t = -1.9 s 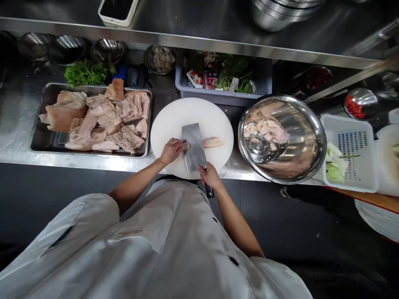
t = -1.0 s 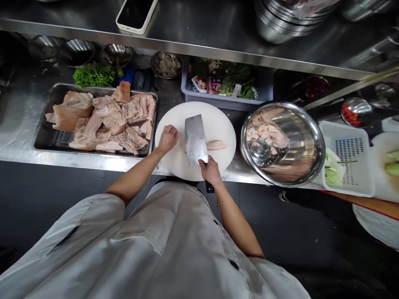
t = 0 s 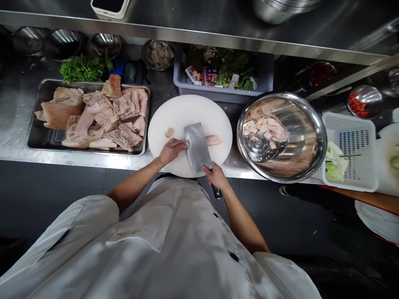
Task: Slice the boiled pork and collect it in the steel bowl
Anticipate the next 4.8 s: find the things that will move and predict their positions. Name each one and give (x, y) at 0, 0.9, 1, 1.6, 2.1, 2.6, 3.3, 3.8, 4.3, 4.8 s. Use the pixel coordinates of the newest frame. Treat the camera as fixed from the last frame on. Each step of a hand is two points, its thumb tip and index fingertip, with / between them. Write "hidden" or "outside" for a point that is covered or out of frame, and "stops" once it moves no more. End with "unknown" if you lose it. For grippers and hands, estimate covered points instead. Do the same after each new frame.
steel cleaver with black handle: (199, 150) (198, 161) (192, 149) (203, 149) (202, 156) (201, 159) (200, 163) (209, 153) (208, 160) (204, 151)
strip of boiled pork: (210, 140) (207, 140) (208, 141) (213, 139) (212, 141) (210, 140) (210, 140) (197, 141) (215, 141) (214, 140)
bunch of thin pork slices: (170, 132) (170, 132) (170, 132) (170, 132) (170, 132) (170, 132) (177, 121) stops
left hand: (183, 146)/(186, 147) (182, 147)/(185, 146) (183, 147)/(185, 145) (187, 147)/(190, 146) (187, 146)/(189, 146) (186, 146)/(188, 146) (180, 131)/(182, 132) (190, 144)/(193, 143) stops
right hand: (203, 167)/(206, 169) (200, 174)/(203, 175) (196, 167)/(199, 167) (206, 168)/(210, 170) (204, 168)/(208, 170) (201, 170)/(205, 172) (206, 177)/(209, 179) (209, 169)/(214, 172) (208, 170)/(213, 173) (206, 169)/(211, 172)

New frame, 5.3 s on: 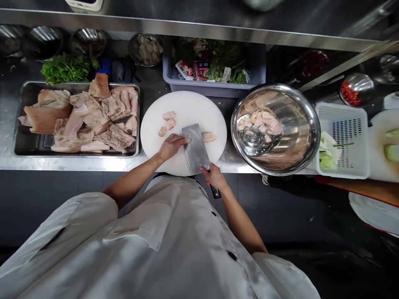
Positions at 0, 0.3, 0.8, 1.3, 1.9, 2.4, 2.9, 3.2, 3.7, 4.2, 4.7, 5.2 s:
steel cleaver with black handle: (197, 153) (193, 145) (213, 158) (205, 145) (204, 157) (198, 146) (227, 174) (217, 160) (218, 161) (196, 165) (192, 163) (184, 156)
strip of boiled pork: (206, 137) (207, 137) (195, 138) (193, 138) (211, 137) (209, 137) (204, 137) (197, 138) (187, 148) (178, 152) stops
left hand: (183, 141)/(186, 141) (183, 142)/(185, 139) (187, 141)/(191, 138) (189, 141)/(192, 140) (189, 141)/(191, 141) (188, 139)/(190, 139) (197, 144)/(204, 136) (191, 144)/(192, 137) (183, 149)/(181, 149) (176, 168)/(179, 155) stops
right hand: (200, 168)/(205, 170) (195, 163)/(200, 165) (216, 173)/(219, 173) (207, 163)/(211, 165) (204, 168)/(208, 170) (201, 165)/(205, 166) (233, 190)/(235, 190) (221, 179)/(222, 179) (223, 178)/(223, 173) (202, 179)/(206, 163) (196, 179)/(203, 162) (189, 176)/(196, 160)

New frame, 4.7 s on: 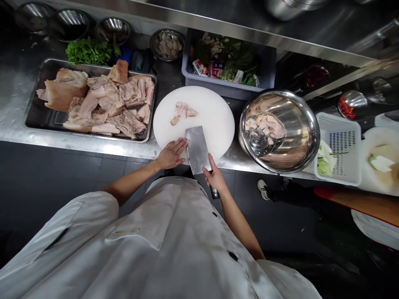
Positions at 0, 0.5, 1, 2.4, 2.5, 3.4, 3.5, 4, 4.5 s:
steel cleaver with black handle: (199, 154) (193, 146) (197, 161) (206, 157) (206, 154) (199, 150) (200, 156) (202, 166) (208, 146)
strip of boiled pork: (186, 142) (186, 141) (199, 141) (190, 140) (190, 139) (188, 140) (189, 138) (194, 138) (193, 138)
left hand: (184, 159)/(187, 144) (184, 160)/(187, 144) (185, 151)/(187, 149) (185, 149)/(191, 143) (185, 149)/(191, 143) (184, 150)/(191, 143) (184, 150)/(191, 143) (183, 130)/(185, 132) (189, 154)/(194, 141)
right hand: (202, 169)/(209, 155) (196, 165)/(203, 151) (202, 177)/(206, 161) (210, 169)/(213, 173) (210, 168)/(212, 172) (204, 167)/(207, 171) (204, 169)/(207, 173) (211, 181)/(215, 183) (211, 162)/(215, 166)

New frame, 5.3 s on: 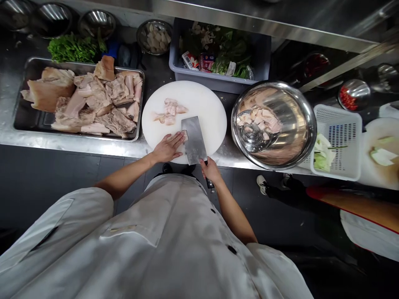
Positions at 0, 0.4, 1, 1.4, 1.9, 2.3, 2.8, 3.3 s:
steel cleaver with black handle: (195, 145) (194, 146) (209, 154) (206, 154) (205, 165) (201, 147) (170, 126) (244, 146)
bunch of thin pork slices: (170, 111) (170, 111) (170, 111) (170, 111) (170, 111) (172, 113) (165, 106) (264, 112)
left hand: (181, 154)/(185, 138) (183, 152)/(186, 139) (185, 148)/(190, 138) (187, 152)/(192, 138) (188, 136)/(191, 134) (178, 107)/(178, 105) (173, 119)/(169, 107) (257, 136)/(266, 121)
right hand: (200, 164)/(204, 168) (198, 163)/(202, 167) (214, 171)/(217, 175) (210, 167)/(213, 171) (214, 179)/(218, 184) (199, 160)/(200, 166) (169, 139)/(170, 142) (241, 153)/(237, 158)

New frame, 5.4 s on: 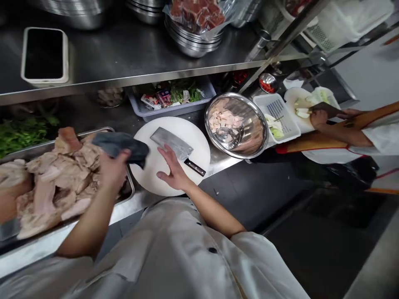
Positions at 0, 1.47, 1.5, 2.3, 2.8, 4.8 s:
steel cleaver with black handle: (176, 147) (190, 171) (191, 169) (193, 171) (194, 170) (203, 173)
dark grey and blue cloth: (122, 148) (221, 181) (222, 181) (227, 194) (259, 206) (81, 114)
left hand: (131, 149)/(124, 142) (191, 171)/(189, 173) (192, 170)/(189, 171) (194, 168)/(189, 169) (191, 168)/(185, 170) (203, 172)/(200, 174)
right hand: (156, 170)/(158, 151) (214, 186)/(209, 179) (214, 187)/(208, 178) (216, 184)/(217, 179) (250, 192)/(249, 193) (118, 151)/(107, 145)

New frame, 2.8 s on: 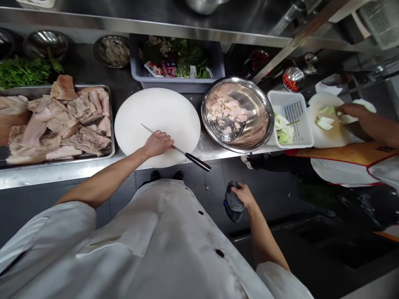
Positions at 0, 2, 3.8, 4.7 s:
steel cleaver with black handle: (175, 148) (184, 153) (175, 127) (171, 150)
dark grey and blue cloth: (234, 202) (80, 67) stops
strip of boiled pork: hidden hidden (70, 117) (158, 139)
left hand: (173, 144)/(167, 146) (184, 152)/(181, 154) (91, 127)/(89, 121) (150, 145)/(155, 144)
right hand: (228, 185)/(227, 186) (99, 106)/(90, 98) (176, 143)/(181, 147) (175, 161)/(180, 161)

